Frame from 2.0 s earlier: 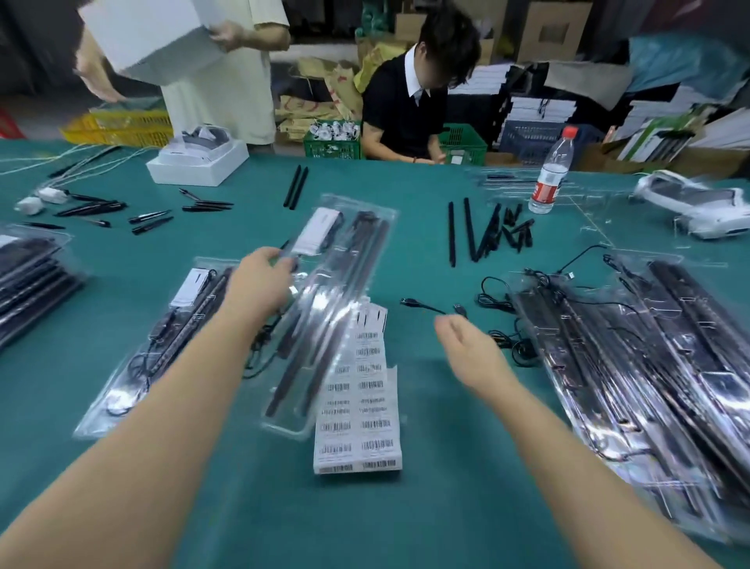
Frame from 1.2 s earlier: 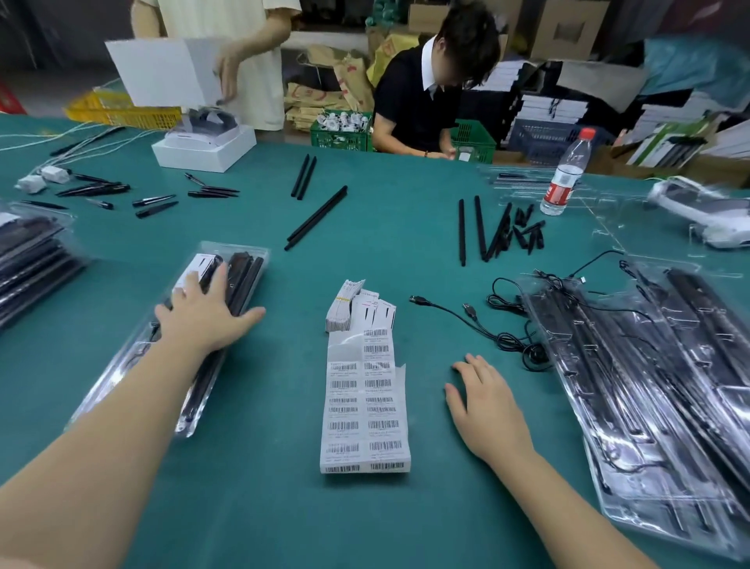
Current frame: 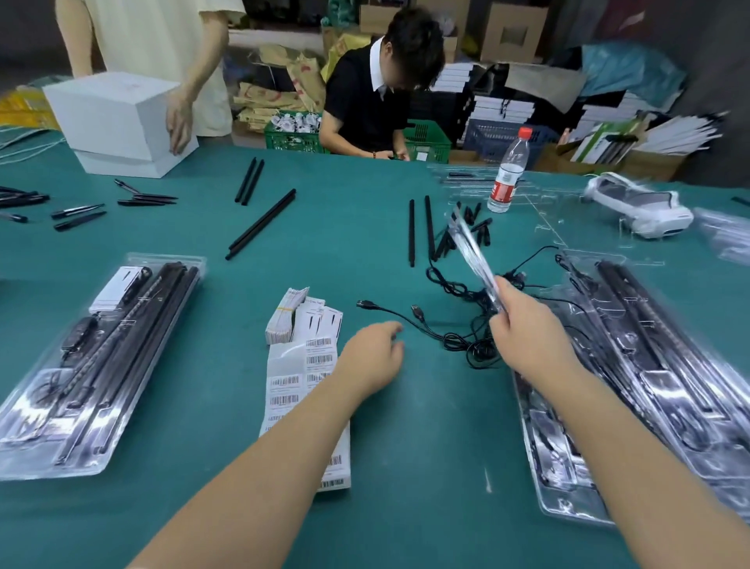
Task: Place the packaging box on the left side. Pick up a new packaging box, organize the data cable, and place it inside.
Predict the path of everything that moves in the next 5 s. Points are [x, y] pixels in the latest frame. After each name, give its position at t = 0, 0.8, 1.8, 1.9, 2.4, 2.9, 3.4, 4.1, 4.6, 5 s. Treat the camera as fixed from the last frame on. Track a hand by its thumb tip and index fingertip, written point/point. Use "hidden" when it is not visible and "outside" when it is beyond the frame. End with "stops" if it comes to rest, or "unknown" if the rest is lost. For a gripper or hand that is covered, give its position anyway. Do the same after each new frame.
clear blister pack of black rods: [506, 314] [487, 278] [451, 432] [451, 433] [437, 439] stops
black USB cable: [455, 285] [381, 222] [319, 294] [320, 297] [356, 302] [367, 307] [369, 310] [384, 312] [361, 322] [356, 320]
left hand: [399, 338]/[398, 322] [387, 261]/[369, 232] [319, 297]/[322, 286] [319, 300]/[320, 290] [345, 283]/[354, 269] [328, 278]/[330, 282] [340, 313]/[370, 297] [337, 324]/[329, 328] [349, 320]/[356, 319] [337, 332]/[375, 315]
right hand: [501, 311]/[489, 282] [499, 272]/[480, 205] [378, 422]/[390, 370] [363, 409]/[386, 366] [354, 301]/[348, 301] [368, 314]/[359, 326] [365, 317]/[357, 315] [377, 311]/[374, 316] [353, 324]/[350, 332] [353, 326]/[350, 329]

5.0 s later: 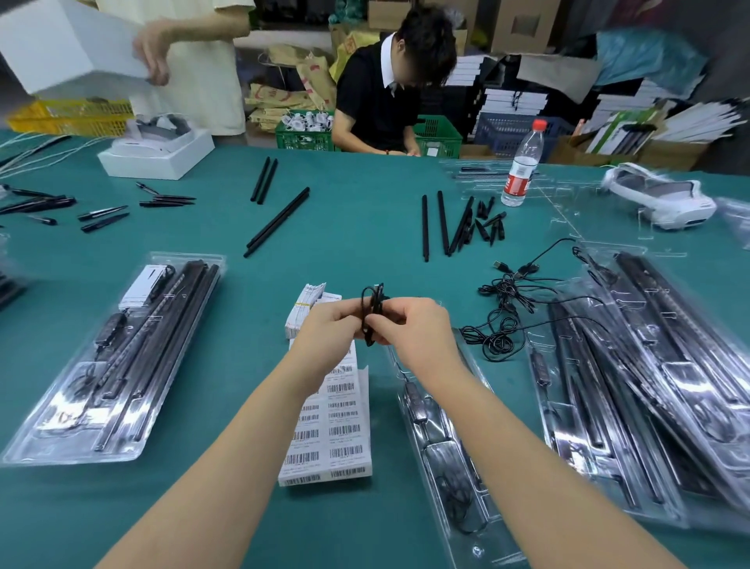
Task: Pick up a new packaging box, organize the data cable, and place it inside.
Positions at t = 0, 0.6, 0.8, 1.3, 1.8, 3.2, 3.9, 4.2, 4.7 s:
black USB cable: [374, 313] [381, 307] [376, 306] [370, 304] [346, 278] [371, 333] [382, 332] [388, 330] [378, 340]
left hand: [356, 325]/[393, 308] [377, 312]/[390, 306] [375, 315]/[383, 311] [373, 327]/[382, 308] [350, 294]/[352, 296] [373, 336]/[365, 349] [366, 345]/[367, 334] [369, 346]/[368, 326] [374, 348]/[381, 350]
right hand: [372, 320]/[369, 322] [377, 312]/[375, 303] [376, 311]/[374, 310] [377, 312]/[371, 303] [386, 298]/[374, 296] [386, 339]/[379, 322] [386, 336]/[381, 322] [386, 347]/[385, 312] [399, 365]/[408, 330]

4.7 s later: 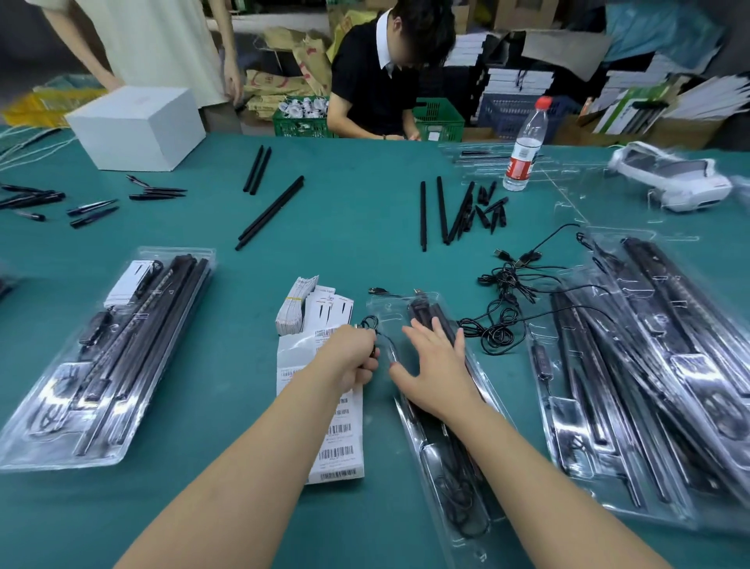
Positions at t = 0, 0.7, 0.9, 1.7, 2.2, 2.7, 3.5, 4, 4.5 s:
black USB cable: [371, 334] [387, 341] [390, 340] [400, 344] [397, 347] [398, 338] stops
small white paper card: hidden hidden hidden hidden hidden [340, 304] [343, 300] [348, 272] [369, 343]
left hand: [368, 342]/[375, 345] [383, 331]/[377, 337] [381, 335]/[380, 342] [372, 328]/[379, 334] [371, 332]/[374, 338] [370, 337]/[373, 341] [339, 312]/[325, 314] [334, 279]/[333, 287] [356, 347]/[360, 348]
right hand: [394, 360]/[403, 323] [395, 357]/[406, 319] [395, 358]/[405, 320] [389, 364]/[401, 327] [381, 371]/[402, 327] [384, 373]/[392, 330] [387, 372]/[392, 331] [388, 370]/[392, 331] [395, 362]/[395, 327]

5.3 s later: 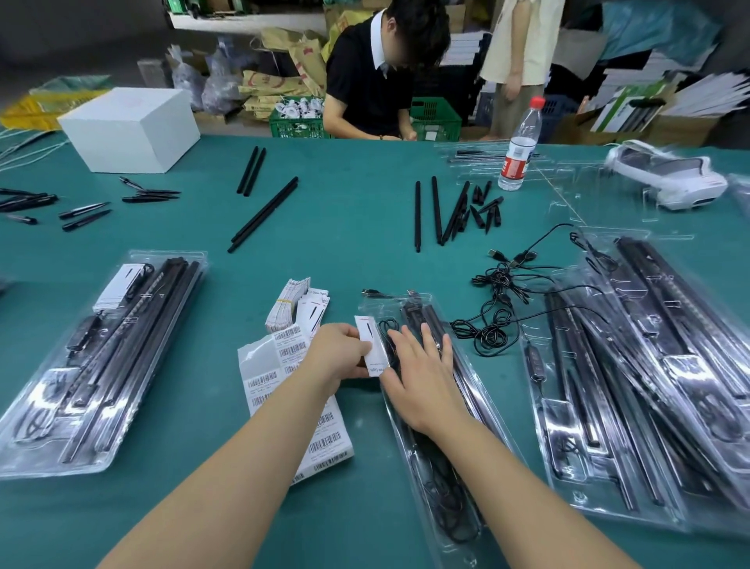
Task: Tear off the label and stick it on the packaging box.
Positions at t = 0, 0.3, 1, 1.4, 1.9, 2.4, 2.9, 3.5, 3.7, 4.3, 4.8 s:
clear blister pack of black rods: [444, 419] [444, 419] [444, 419] [444, 419] [444, 419] [444, 419] [444, 419] [419, 407] [414, 405] [401, 402] [404, 400]
black USB cable: [389, 340] [389, 340] [389, 340] hidden hidden hidden hidden [420, 308] stops
small white paper card: [371, 345] [373, 345] [379, 343] [387, 343] [388, 342] [388, 340] [388, 340] [399, 332] [398, 325] stops
left hand: [365, 349]/[368, 347] [367, 346]/[376, 345] [372, 337]/[378, 338] [380, 320]/[387, 337] [383, 329]/[380, 333] [382, 330]/[350, 316] [378, 321]/[367, 319] [400, 285]/[399, 287] [397, 276]/[401, 282] [409, 271]/[403, 272] [408, 272]/[401, 268]
right hand: [389, 365]/[392, 327] [387, 364]/[392, 327] [387, 363]/[394, 326] [384, 367]/[392, 327] [376, 373]/[391, 328] [369, 377]/[387, 329] [377, 380]/[388, 331] [399, 268]/[402, 276] [400, 268]/[410, 279] [420, 275]/[409, 275] [423, 269]/[415, 270]

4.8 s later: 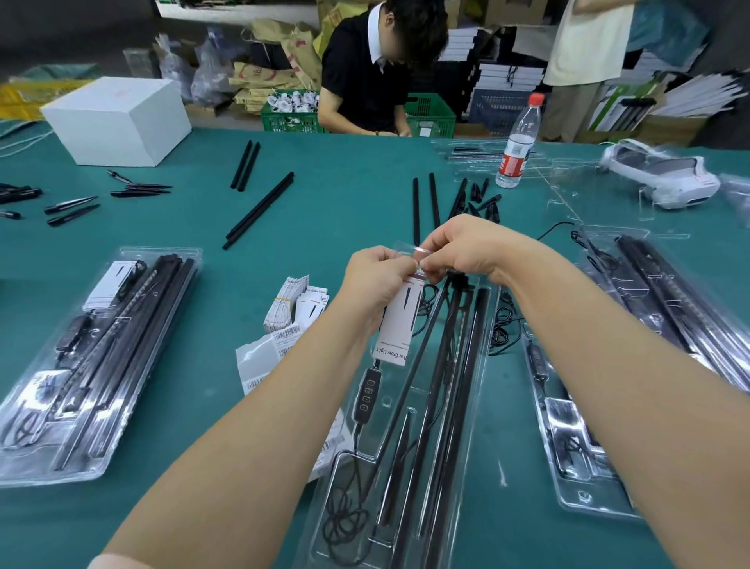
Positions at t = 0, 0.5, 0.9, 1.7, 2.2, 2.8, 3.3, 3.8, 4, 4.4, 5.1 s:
clear blister pack of black rods: [410, 401] [415, 352] [435, 346] [415, 343] [412, 353] [400, 347] stops
black USB cable: [424, 307] hidden hidden [416, 262] [417, 282] [411, 282] stops
small white paper card: [400, 320] [367, 276] [386, 273] [419, 267] [419, 288] [413, 288] stops
sheet of barcode labels: [294, 406] [294, 406] [294, 406] [294, 406] [295, 411] [304, 402] [326, 374] [317, 385] [315, 387] [315, 385] [298, 397]
small barcode sticker: hidden hidden hidden hidden hidden hidden [327, 324] [315, 333] [317, 337] [319, 335] [250, 293]
left hand: [412, 271]/[405, 267] [345, 229]/[339, 242] [382, 237]/[377, 233] [308, 295]/[320, 283] [310, 324]/[310, 315] [339, 304]/[356, 280] [308, 323]/[298, 295] [320, 337]/[327, 315] [322, 338]/[327, 321] [321, 340]/[325, 333] [246, 284]/[238, 282]
right hand: [427, 268]/[419, 269] [425, 300]/[434, 289] [413, 307]/[391, 307] [436, 348]/[434, 333] [434, 341]/[449, 325] [351, 321]/[355, 310] [376, 309]/[366, 310] [344, 320]/[336, 326] [343, 315]/[332, 328] [334, 316]/[329, 330] [310, 310]/[337, 308]

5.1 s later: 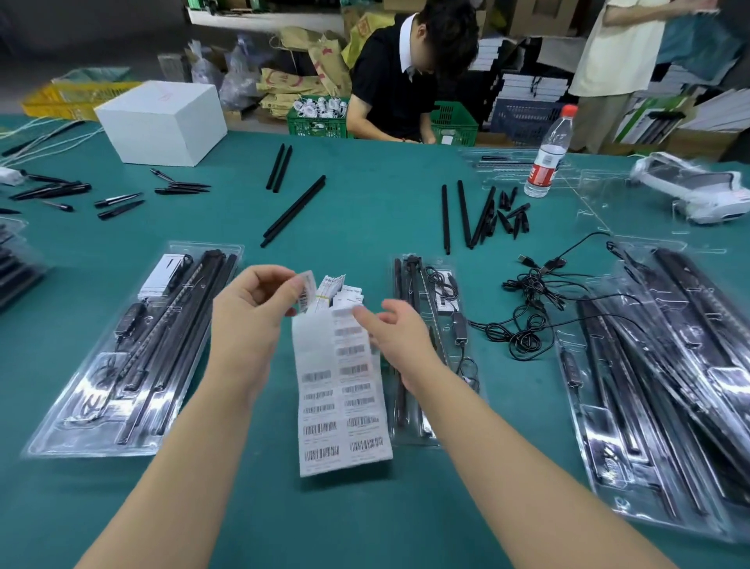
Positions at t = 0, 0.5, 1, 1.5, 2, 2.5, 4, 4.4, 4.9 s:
clear blister pack of black rods: [434, 346] [434, 346] [434, 346] [434, 346] [434, 346] [434, 346] [434, 346] [449, 329] [332, 219]
small white paper card: [445, 291] [445, 291] [445, 291] [445, 291] [445, 291] [445, 291] [445, 291] [375, 285] [275, 276]
small barcode sticker: [306, 287] [429, 335] [451, 347] [468, 384] [468, 389] [468, 388] [464, 391] [477, 384] hidden
left hand: [302, 279]/[296, 277] [425, 333]/[423, 313] [452, 339]/[450, 328] [468, 394]/[471, 358] [466, 401]/[474, 363] [465, 398]/[476, 344] [423, 352]/[394, 323] [454, 324]/[457, 307] [322, 278]/[342, 210]
right hand: [353, 307]/[375, 307] [424, 347]/[427, 364] [466, 377]/[476, 399] [462, 421]/[477, 382] [464, 428]/[480, 401] [466, 427]/[475, 410] [490, 414]/[490, 400] stops

